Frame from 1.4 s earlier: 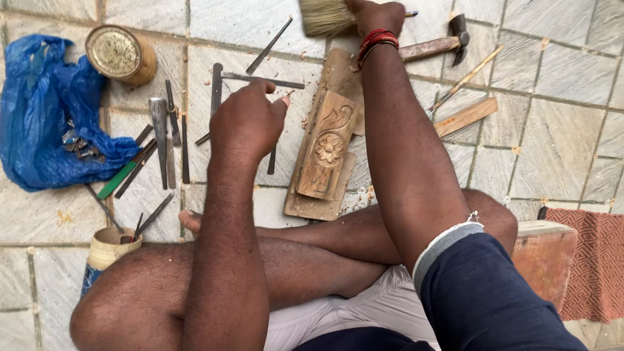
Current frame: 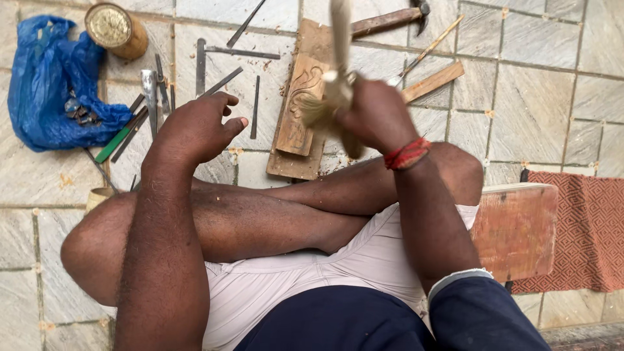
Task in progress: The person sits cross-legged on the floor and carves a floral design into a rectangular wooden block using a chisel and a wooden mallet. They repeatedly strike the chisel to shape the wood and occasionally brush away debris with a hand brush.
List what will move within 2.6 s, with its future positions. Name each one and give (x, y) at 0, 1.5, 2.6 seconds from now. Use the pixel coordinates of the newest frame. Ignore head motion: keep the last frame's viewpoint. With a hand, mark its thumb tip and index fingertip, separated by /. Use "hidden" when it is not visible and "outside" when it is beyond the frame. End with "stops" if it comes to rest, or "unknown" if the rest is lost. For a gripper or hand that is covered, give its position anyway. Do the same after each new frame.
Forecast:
wide bristle brush with pale handle: (336, 88) (495, 93) (487, 118)
left hand: (245, 123)/(231, 104) (302, 120)/(263, 92) (281, 131)/(263, 142)
right hand: (342, 106)/(356, 90) (489, 88)/(488, 88) (395, 83)/(445, 85)

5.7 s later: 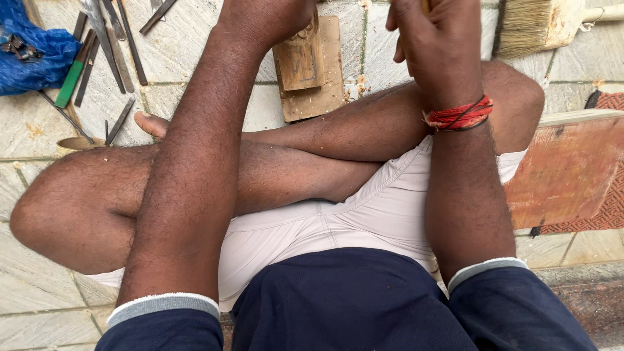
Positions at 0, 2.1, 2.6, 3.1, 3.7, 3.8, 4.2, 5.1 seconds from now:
flat wooden mallet stick: (425, 6) (421, 39) (414, 16) (403, 5) outside outside outside (408, 1)
right hand: outside/(398, 18) outside/(417, 5) outside/(393, 11) (385, 4)/outside outside outside outside (411, 17)/outside

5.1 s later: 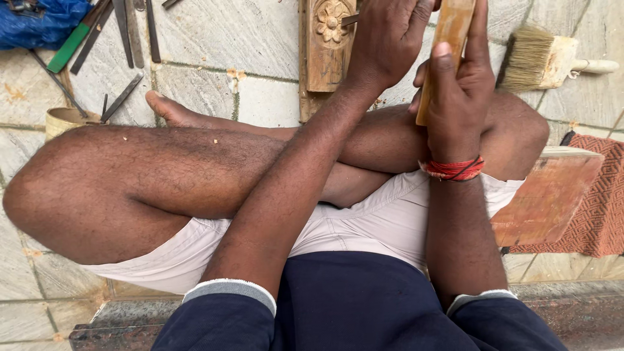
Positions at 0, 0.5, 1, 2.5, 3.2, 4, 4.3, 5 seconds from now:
flat wooden mallet stick: (453, 29) (505, 29) (473, 29) (496, 58) (521, 59) (503, 67) (498, 67) (493, 70)
thin dark metal chisel: (350, 20) (351, 17) (352, 14) hidden hidden (326, 5) outside outside
right hand: (456, 46)/(494, 12) (493, 41)/(545, 14) (468, 35)/(508, 0) (455, 91)/(514, 62) (477, 92)/(532, 57) (487, 90)/(528, 50) (482, 91)/(521, 53) (472, 94)/(522, 54)

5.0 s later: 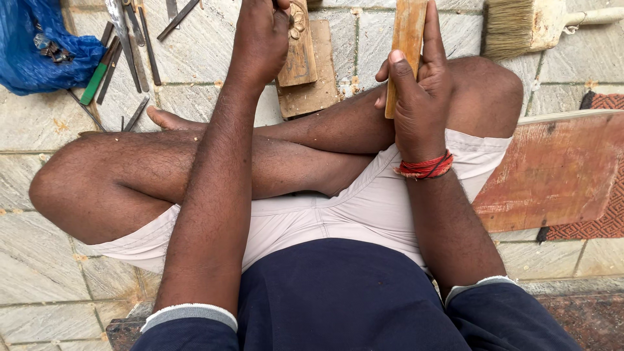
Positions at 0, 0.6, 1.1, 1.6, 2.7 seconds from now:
flat wooden mallet stick: (409, 31) (404, 33) (342, 19) (378, 20) (392, 24)
thin dark metal chisel: (278, 7) (278, 3) (288, 9) (254, 13) (236, 5)
left hand: (282, 7)/(285, 9) (286, 12)/(288, 8) (288, 21)/(291, 7) (269, 7)/(263, 5) outside
right hand: (394, 55)/(433, 12) (390, 61)/(431, 13) (350, 64)/(363, 25) (373, 57)/(404, 9) (383, 50)/(413, 8)

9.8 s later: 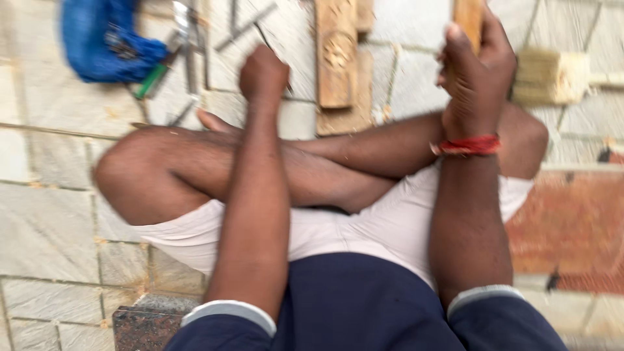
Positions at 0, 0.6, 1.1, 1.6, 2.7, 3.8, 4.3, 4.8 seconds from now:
flat wooden mallet stick: (468, 20) outside (478, 27) (458, 53) (261, 36) (311, 40) hidden hidden
thin dark metal chisel: (271, 54) (311, 63) stops
flat dark metal chisel: (246, 27) (246, 27) (242, 1) (293, 49) (299, 56) (296, 44) (297, 53) (292, 39)
left hand: (277, 63)/(271, 59) (248, 33)/(244, 34) (249, 23)/(241, 23) (298, 45)/(287, 42) (308, 51)/(300, 51) (306, 49)/(301, 50) (302, 50)/(296, 52) (300, 30)/(293, 24)
right hand: (455, 27)/(460, 13) (476, 31)/(473, 29) (472, 31)/(471, 19) (451, 35)/(452, 32) (345, 69)/(334, 44) (343, 48)/(329, 34) unknown

